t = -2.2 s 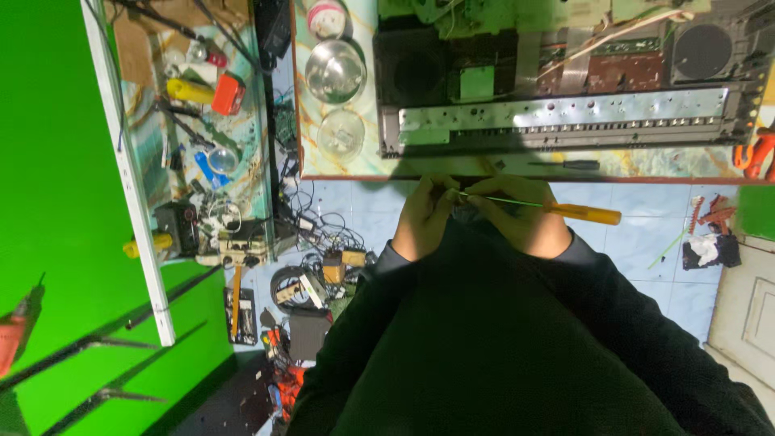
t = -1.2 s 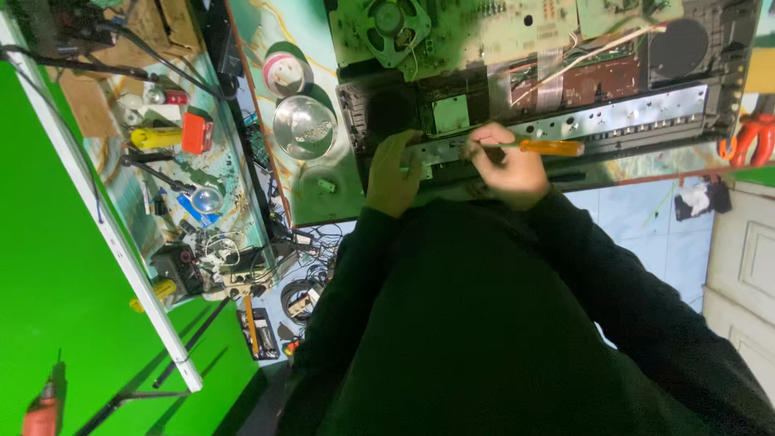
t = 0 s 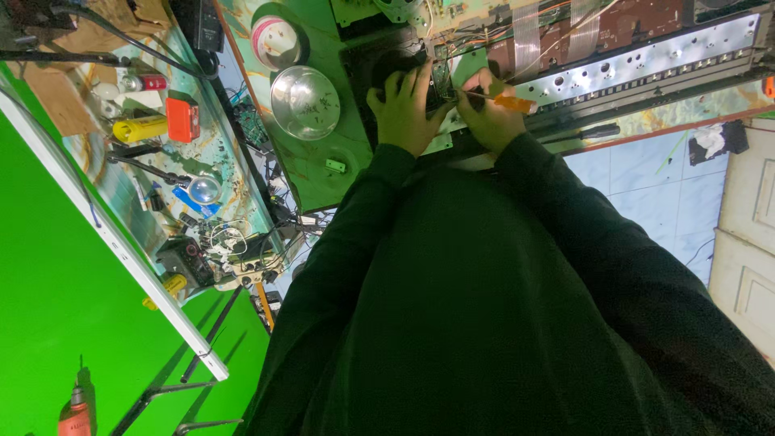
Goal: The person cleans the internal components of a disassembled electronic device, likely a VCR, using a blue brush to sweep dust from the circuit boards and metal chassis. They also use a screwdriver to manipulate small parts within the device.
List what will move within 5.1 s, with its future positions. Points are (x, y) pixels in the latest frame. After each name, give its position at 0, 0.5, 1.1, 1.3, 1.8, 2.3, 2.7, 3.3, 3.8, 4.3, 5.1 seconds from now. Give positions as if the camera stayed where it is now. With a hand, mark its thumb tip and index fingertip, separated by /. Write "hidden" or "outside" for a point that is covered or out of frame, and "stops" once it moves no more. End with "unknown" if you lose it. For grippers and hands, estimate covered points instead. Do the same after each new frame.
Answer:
small screwdriver with amber handle: (499, 101) (477, 93) (456, 105) (459, 107) (461, 106) (463, 106) (488, 91) (500, 120) (559, 118) (633, 126) (629, 106)
left hand: (452, 108)/(427, 61) (449, 113)/(429, 76) (466, 108)/(467, 101) (463, 105)/(467, 94) (460, 120)/(467, 100) (461, 113)/(463, 94) (448, 125)/(453, 108) (423, 130)/(442, 121) (530, 151)/(528, 142) (640, 152)/(628, 150) (671, 144)/(668, 124)
right hand: (459, 95)/(470, 92) (456, 97)/(459, 95) (448, 114)/(448, 110) (461, 118)/(460, 87) (467, 110)/(475, 95) (473, 109)/(477, 94) (539, 66)/(532, 63) (566, 126)/(558, 123) (671, 125)/(669, 115) (749, 138)/(760, 118) (738, 113)/(744, 101)

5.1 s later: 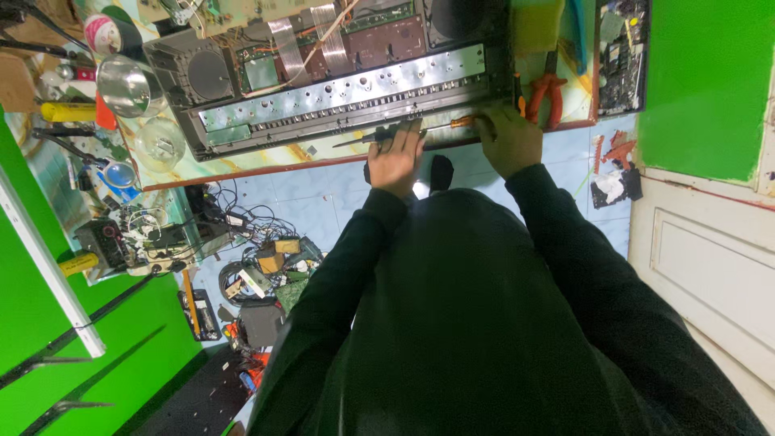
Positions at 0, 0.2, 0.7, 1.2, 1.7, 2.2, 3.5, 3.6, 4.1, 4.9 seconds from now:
small screwdriver with amber handle: (455, 122) (439, 137) stops
long screwdriver with orange and black handle: (518, 87) (518, 87) (506, 84) (529, 73) (551, 72) (583, 63) (245, 281) (240, 278) (190, 174) (235, 108)
left hand: (420, 142)/(415, 123) (419, 143)/(415, 143) (442, 138)/(443, 130) (483, 90)/(482, 79) (520, 44)/(530, 37) (464, 57)/(486, 41) (210, 264)/(226, 259) (215, 263)/(229, 260) (190, 202)/(196, 200) (221, 125)/(205, 94)
right hand: (481, 122)/(486, 111) (506, 109)/(526, 90) (500, 105)/(510, 93) (522, 113)/(531, 93) (552, 133)/(557, 116) (631, 91)/(607, 92) (268, 250)/(264, 247) (256, 254)/(252, 249) (218, 193)/(219, 186) (235, 109)/(239, 107)

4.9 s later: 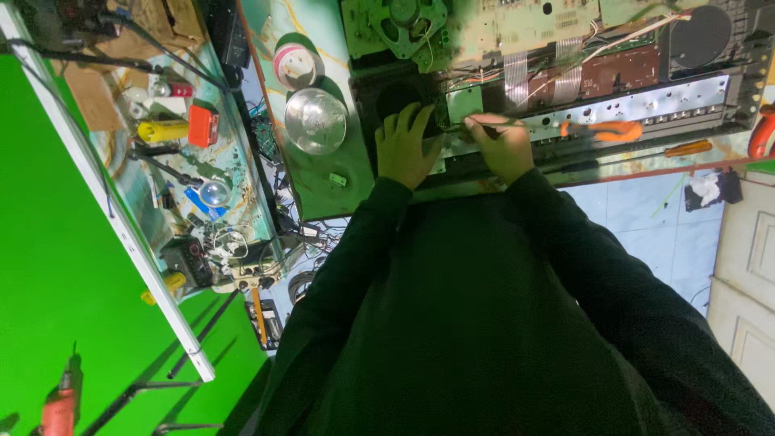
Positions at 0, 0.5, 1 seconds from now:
long screwdriver with orange and black handle: (552, 128) (521, 154) (513, 155)
right hand: (469, 123)/(467, 120) (455, 126)/(460, 119) (455, 132)/(458, 122)

